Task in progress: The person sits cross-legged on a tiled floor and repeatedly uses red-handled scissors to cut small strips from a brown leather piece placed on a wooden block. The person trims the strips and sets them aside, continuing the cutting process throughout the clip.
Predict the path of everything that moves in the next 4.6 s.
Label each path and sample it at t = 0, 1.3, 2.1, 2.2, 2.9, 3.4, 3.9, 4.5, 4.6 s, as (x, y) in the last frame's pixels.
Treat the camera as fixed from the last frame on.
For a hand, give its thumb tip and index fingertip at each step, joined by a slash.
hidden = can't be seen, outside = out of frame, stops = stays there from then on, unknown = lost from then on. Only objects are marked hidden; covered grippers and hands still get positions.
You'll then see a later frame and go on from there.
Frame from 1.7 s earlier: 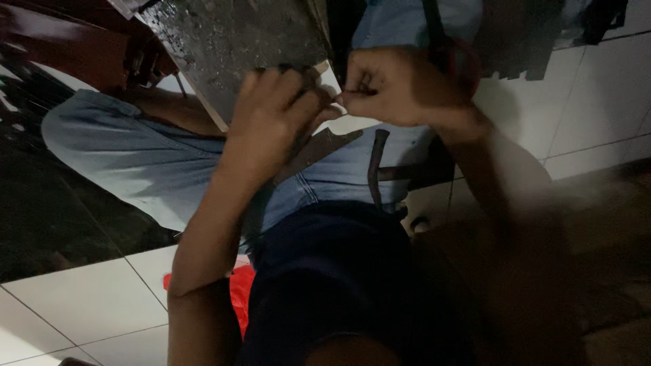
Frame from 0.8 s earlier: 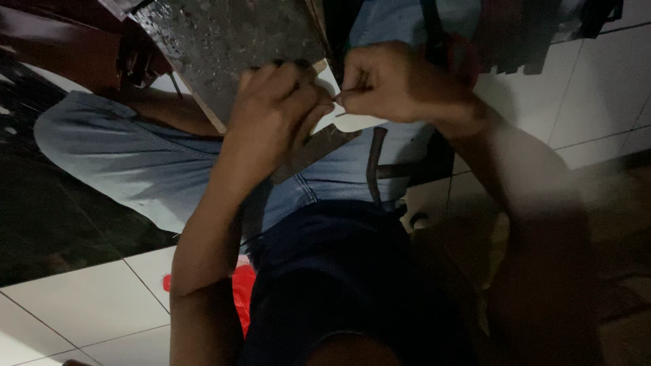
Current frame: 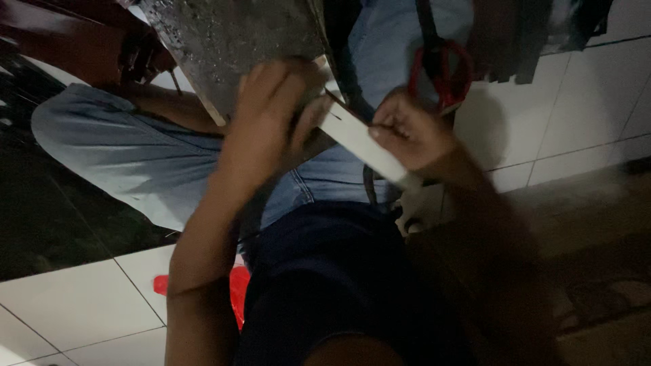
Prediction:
white leather piece with red-brown edges: (336, 120) (328, 128) (323, 147) (321, 145) (323, 133) (325, 130) (325, 124) (330, 113) (330, 111)
left hand: (325, 107)/(317, 87) (329, 135)/(321, 129) (329, 135)/(319, 130) (330, 127)/(316, 106) (331, 120)/(328, 98) (329, 114)/(325, 99) (330, 115)/(323, 99) stops
right hand: (377, 136)/(379, 127) (355, 103)/(336, 93) (339, 103)/(335, 95) (341, 101)/(335, 92) (343, 101)/(350, 101) (345, 101)/(355, 101) (336, 103)/(346, 97) (339, 106)/(346, 98) (348, 104)/(357, 103)

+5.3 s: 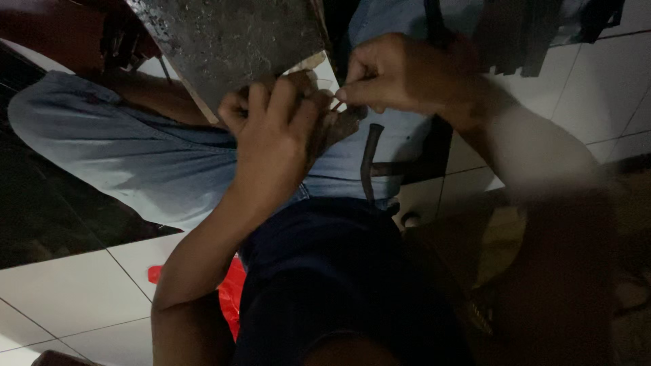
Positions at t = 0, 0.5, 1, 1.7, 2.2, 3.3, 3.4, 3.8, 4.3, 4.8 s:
white leather piece with red-brown edges: (335, 106) (334, 105) (334, 105) (338, 103) (322, 100) (325, 95) (322, 96) stops
cobbler's hammer: (379, 169) (379, 169) (379, 169) (379, 169) (382, 161) (385, 108) (375, 115) (375, 115) (368, 122) (360, 123)
left hand: (331, 116)/(320, 97) (328, 117)/(323, 94) (329, 116)/(320, 95) (322, 124)/(320, 117) (322, 111)/(315, 93) (316, 107)/(315, 97) (319, 105)/(313, 97) (328, 105)/(307, 97) (325, 107)/(315, 101) (322, 105)/(311, 108)
right hand: (343, 97)/(358, 95) (337, 99)/(350, 90) (336, 101)/(349, 92) (343, 99)/(366, 94) (397, 169)/(403, 155) (356, 107)/(346, 76) (358, 111)/(348, 84) (359, 113)/(352, 88) (359, 120)/(351, 95) (355, 128)/(347, 105)

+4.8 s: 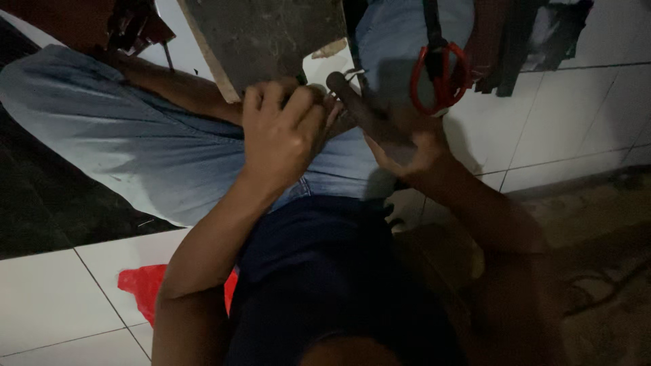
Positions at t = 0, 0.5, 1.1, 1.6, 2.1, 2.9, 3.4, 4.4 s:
white leather piece with red-brown edges: (332, 98) (329, 100) (323, 99) (329, 101) (332, 97) (343, 84) stops
cobbler's hammer: (374, 120) (378, 108) (375, 119) (380, 106) (378, 108) (436, 87) (411, 90) (390, 157)
left hand: (335, 104)/(324, 105) (334, 105)/(322, 103) (333, 110)/(318, 102) (341, 109)/(316, 103) (340, 111)/(316, 95) (340, 108)/(337, 79) (330, 103)/(335, 84) (328, 94)/(320, 73)
right hand: (364, 128)/(358, 105) (346, 103)/(333, 82) (352, 123)/(338, 95) (352, 107)/(333, 89) (349, 109)/(336, 80) (398, 95)/(389, 61) (372, 87)/(368, 65) (379, 97)/(385, 81)

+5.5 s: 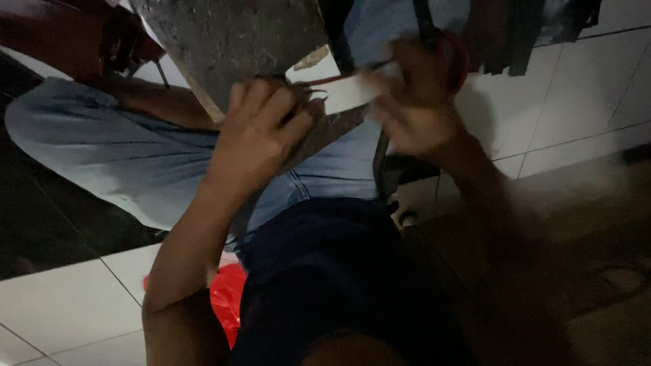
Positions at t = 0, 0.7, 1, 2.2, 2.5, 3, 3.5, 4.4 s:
white leather piece with red-brown edges: (325, 97) (320, 89) (312, 91) (306, 93) (306, 89) (308, 96) (335, 95) (330, 109)
cobbler's hammer: (389, 165) (399, 133) (364, 117) (370, 114) (366, 120) (385, 159) (382, 173) (382, 173)
left hand: (302, 123)/(312, 111) (307, 120)/(314, 101) (308, 123)/(314, 111) (311, 116)/(301, 102) (310, 118)/(302, 104) (312, 119)/(300, 112) (317, 115)/(318, 99) (316, 117)/(325, 102)
right hand: (371, 104)/(367, 74) (385, 143)/(380, 125) (365, 138)/(363, 118) (360, 132)/(352, 110) (357, 135)/(346, 113) (398, 172)/(405, 160) (352, 86)/(361, 57) (334, 112)/(346, 94)

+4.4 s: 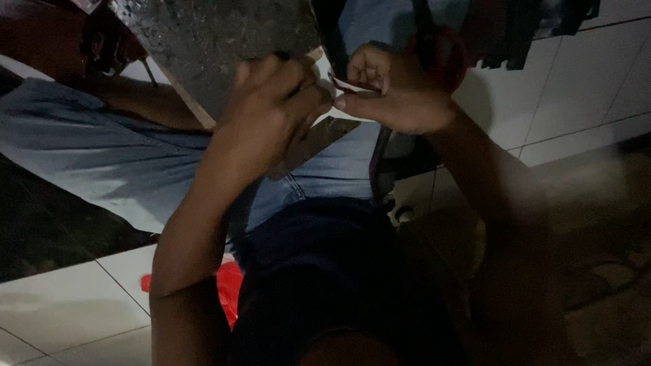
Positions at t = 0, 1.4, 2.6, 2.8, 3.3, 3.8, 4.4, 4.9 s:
white leather piece with red-brown edges: (335, 104) (330, 126) (326, 123) (324, 139) (327, 122) (331, 120) stops
left hand: (320, 112)/(329, 97) (322, 131)/(322, 113) (322, 125)/(316, 117) (322, 126)/(310, 112) (328, 113)/(325, 88) (328, 104)/(323, 91) stops
right hand: (338, 106)/(350, 87) (329, 100)/(319, 79) (333, 99)/(329, 90) (332, 112)/(323, 102) (341, 88)/(341, 76) (335, 94)/(344, 91) (333, 98)/(345, 93) (336, 99)/(351, 100)

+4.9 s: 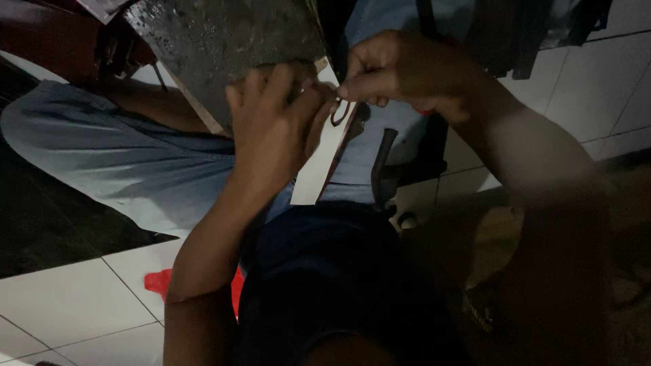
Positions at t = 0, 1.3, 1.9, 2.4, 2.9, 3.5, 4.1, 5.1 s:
white leather piece with red-brown edges: (338, 120) (340, 110) (338, 109) (333, 94) (332, 99) (331, 96) (326, 95) (332, 89)
cobbler's hammer: (389, 171) (389, 171) (389, 171) (389, 171) (438, 151) (400, 92) (382, 75) (381, 164)
left hand: (333, 104)/(326, 91) (334, 107)/(323, 95) (330, 105)/(319, 97) (322, 101)/(313, 89) (318, 108)/(318, 89) (317, 109)/(314, 97) (308, 102)/(311, 82) (318, 99)/(316, 79)
right hand: (341, 96)/(357, 98) (345, 87)/(356, 93) (335, 95)/(354, 92) (391, 121)/(401, 113) (402, 168)/(391, 144) (374, 102)/(362, 76) (363, 92)/(349, 69) (391, 161)/(391, 152)

